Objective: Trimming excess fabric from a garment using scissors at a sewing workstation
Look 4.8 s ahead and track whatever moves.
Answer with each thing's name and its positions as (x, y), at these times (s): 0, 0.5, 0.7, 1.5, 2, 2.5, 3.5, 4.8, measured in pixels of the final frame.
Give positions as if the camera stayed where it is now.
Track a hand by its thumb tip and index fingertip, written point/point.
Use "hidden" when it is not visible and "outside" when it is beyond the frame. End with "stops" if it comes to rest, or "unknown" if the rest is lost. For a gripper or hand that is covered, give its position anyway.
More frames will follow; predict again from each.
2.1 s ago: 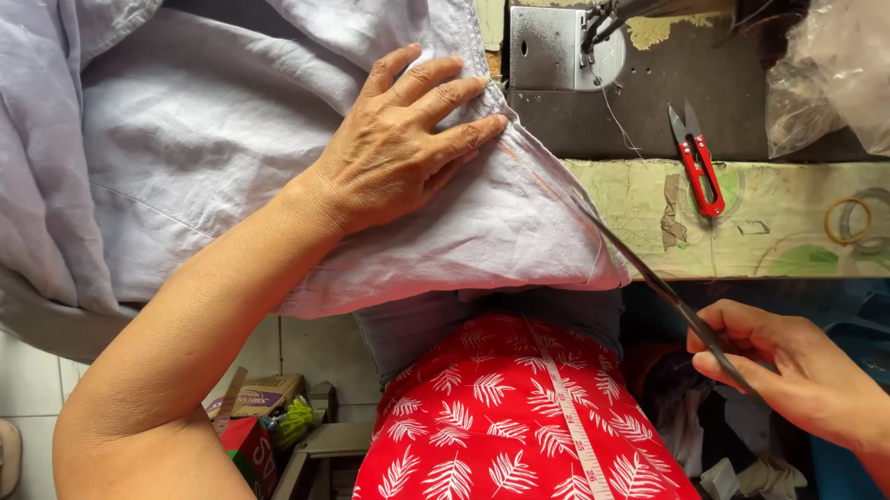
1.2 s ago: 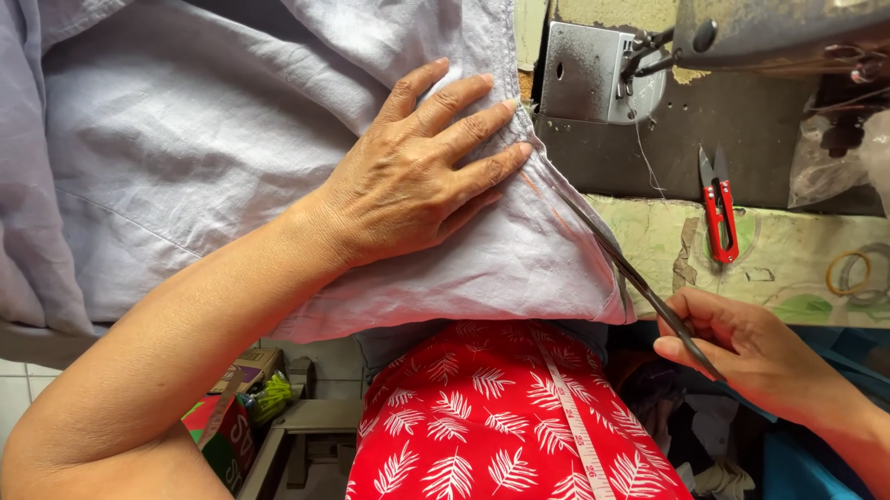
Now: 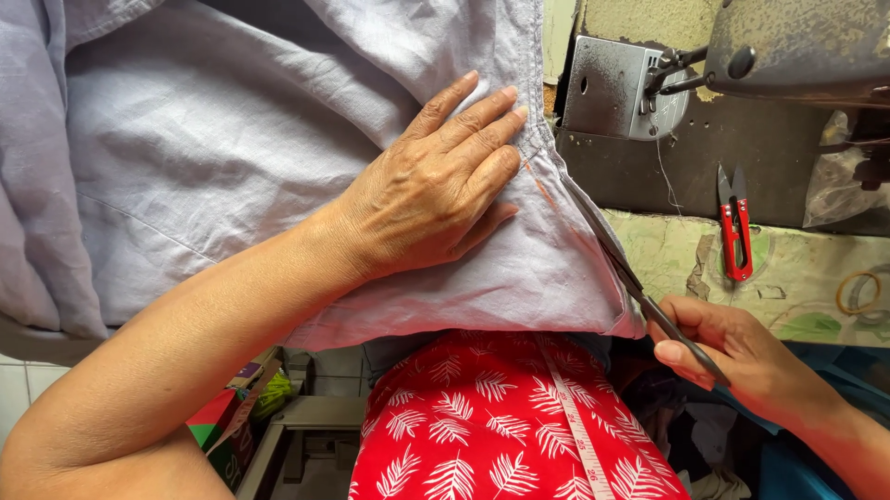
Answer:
pale lavender garment: (292, 167) (287, 163) (287, 164) (261, 158) (250, 151) (218, 128) (217, 101) (225, 106)
large black tailor scissors: (640, 292) (638, 290) (633, 281) (608, 259) (595, 239) (592, 240) (575, 227) (567, 210)
left hand: (523, 200)/(509, 161) (521, 199)/(505, 161) (519, 201)/(506, 161) (515, 202)/(502, 158) (517, 199)/(501, 159) (516, 34)/(516, 10) (512, 81)/outside (516, 110)/outside
right hand: (652, 345)/(663, 361) (643, 349)/(666, 364) (640, 329)/(665, 346) (611, 315)/(635, 332) (596, 290)/(632, 316) (596, 300)/(630, 325) (572, 278)/(593, 299) (553, 264)/(580, 286)

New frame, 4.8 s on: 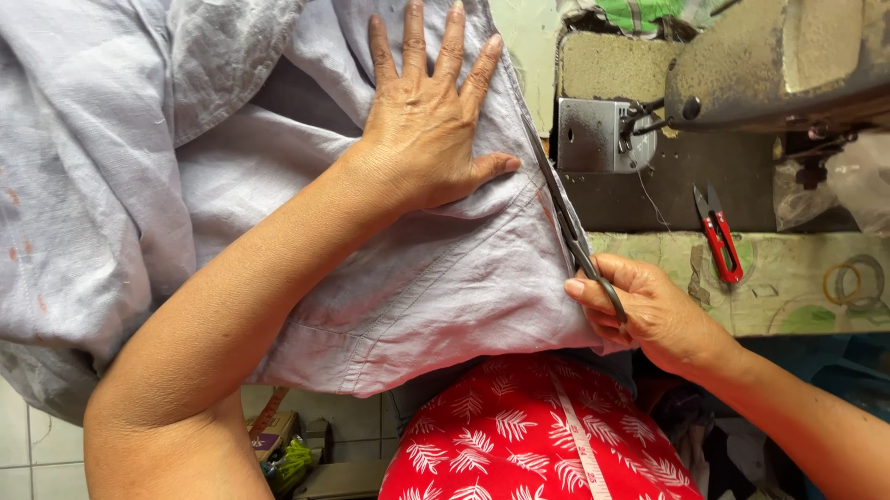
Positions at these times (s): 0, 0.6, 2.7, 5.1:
pale lavender garment: (285, 187) (285, 183) (292, 179) (306, 211)
large black tailor scissors: (573, 243) (570, 240) (797, 236) (797, 236)
left hand: (521, 165)/(500, 39) (521, 167)/(498, 39) outside (477, 11)/outside
right hand: (571, 288)/(597, 305) (565, 279)/(595, 299) (551, 271)/(530, 223) (583, 273)/(565, 243)

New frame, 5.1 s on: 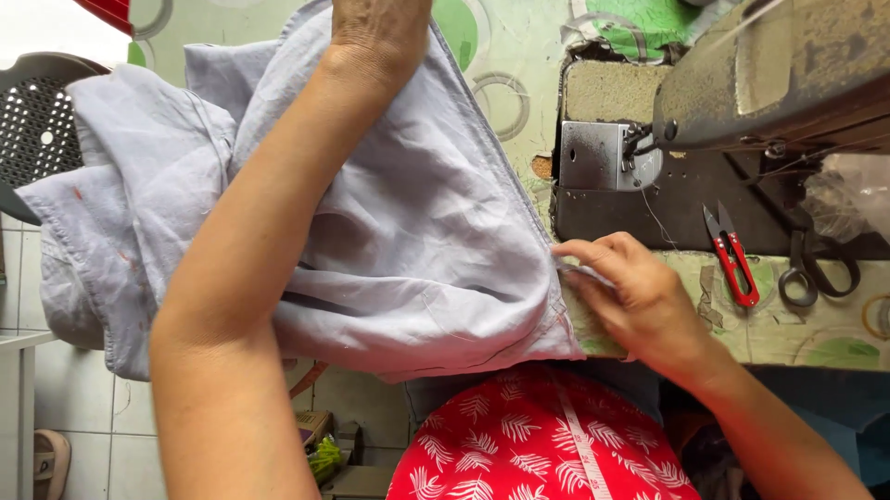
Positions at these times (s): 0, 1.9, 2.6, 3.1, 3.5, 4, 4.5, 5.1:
large black tailor scissors: (802, 247) (630, 405) (579, 344) (577, 327) (570, 317) (559, 295) (549, 270) (539, 248)
right hand: (574, 279)/(556, 249) (647, 451)/(659, 474) (581, 392)/(604, 412) (580, 371)/(606, 399) (570, 366)/(600, 387) (560, 338)/(591, 362) (551, 308)/(584, 336) (540, 283)/(572, 310)

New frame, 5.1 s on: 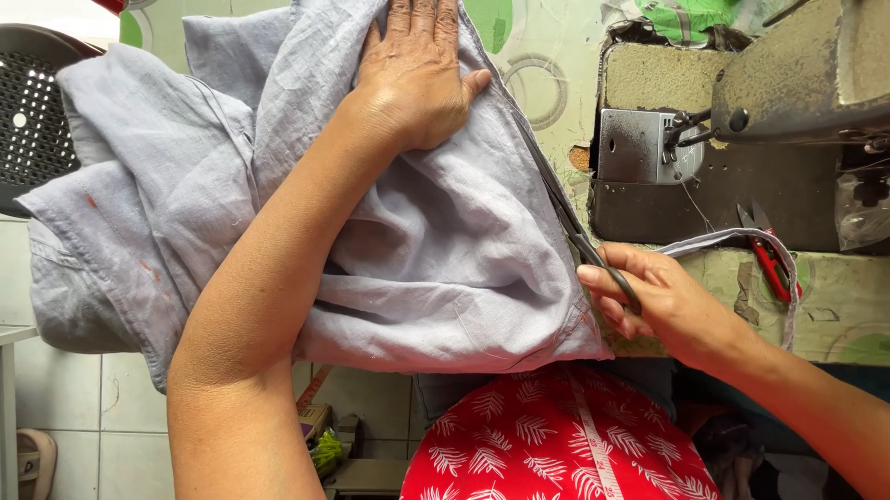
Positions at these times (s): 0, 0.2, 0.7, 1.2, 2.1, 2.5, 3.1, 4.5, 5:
large black tailor scissors: (578, 239) (576, 232) (565, 210) (556, 189) (538, 159) (534, 149) (536, 145) (506, 83) (488, 51)
left hand: (491, 67)/outside (489, 66)/outside (480, 60)/outside (468, 51)/outside (462, 52)/outside (463, 52)/outside outside outside outside
right hand: (579, 275)/(613, 303) (577, 281)/(612, 300) (566, 245)/(597, 263) (559, 222)/(587, 235) (541, 193)/(572, 202) (535, 180)/(569, 198) (534, 186)/(567, 191) (507, 128)/(539, 131) (493, 89)/(514, 113)

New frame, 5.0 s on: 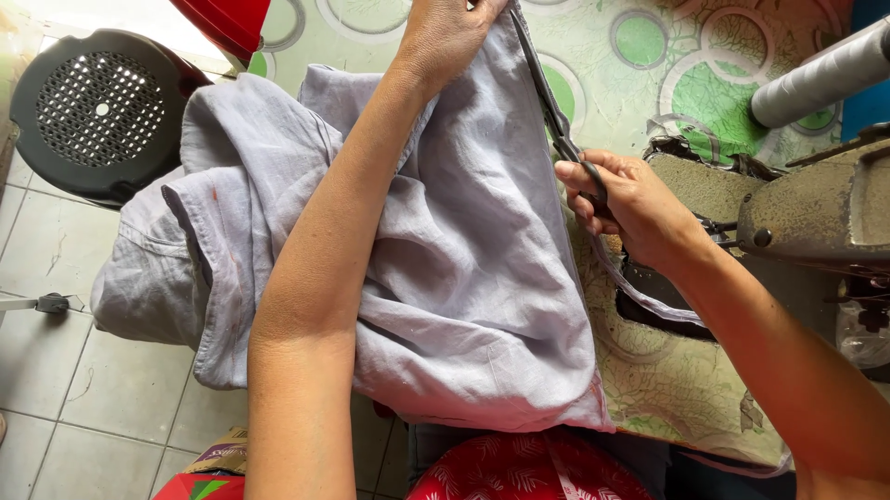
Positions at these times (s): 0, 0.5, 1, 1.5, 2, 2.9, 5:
pale lavender garment: (389, 250) (389, 250) (387, 248) (387, 246) (384, 244) (405, 250) (553, 249)
large black tailor scissors: (562, 139) (562, 135) (557, 120) (553, 103) (548, 80) (682, 330) (853, 357)
thin lavender fabric strip: (644, 300) (644, 300) (644, 300) (644, 300) (644, 300) (625, 240) hidden
left hand: outside outside outside outside (509, 1)/(469, 5) (524, 65)/(525, 39) (504, 160)/(472, 184)
right hand: (560, 169)/(573, 192) (555, 167)/(563, 180) (551, 157)/(562, 170) (539, 137)/(571, 150) (533, 117)/(555, 135) (712, 394)/(713, 366) (657, 469)/(653, 461)

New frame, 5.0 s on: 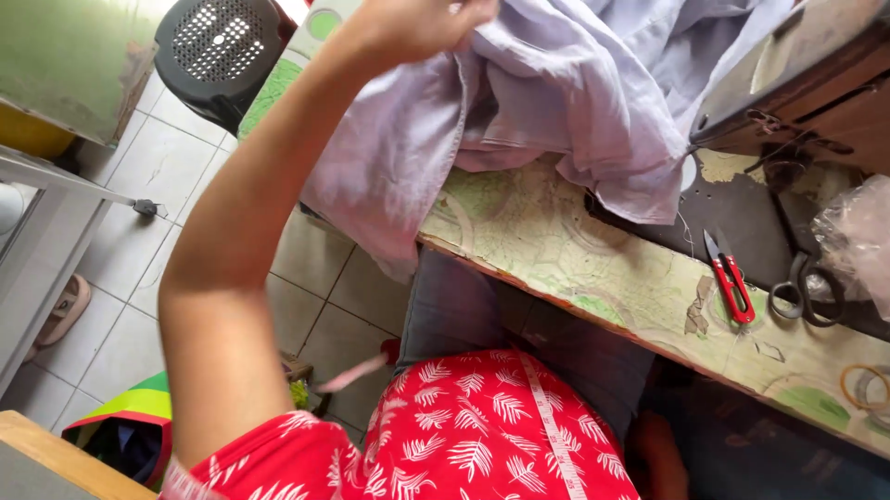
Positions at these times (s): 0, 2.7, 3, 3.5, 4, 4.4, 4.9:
pale lavender garment: (521, 97) (593, 68) (544, 169) (570, 224) (557, 226) (569, 234) (575, 242)
left hand: (487, 7)/(460, 19) (257, 4)/outside (251, 117)/(297, 65) (523, 328)/(532, 316) (529, 326)/(524, 319) (559, 348)/(553, 330) (573, 368)/(571, 350)
right hand: (634, 440)/(632, 434) (707, 309)/(695, 314) (596, 365)/(593, 366) (593, 371)/(581, 372) (547, 304)/(547, 265) (592, 349)/(600, 309) (803, 314)/(821, 297)

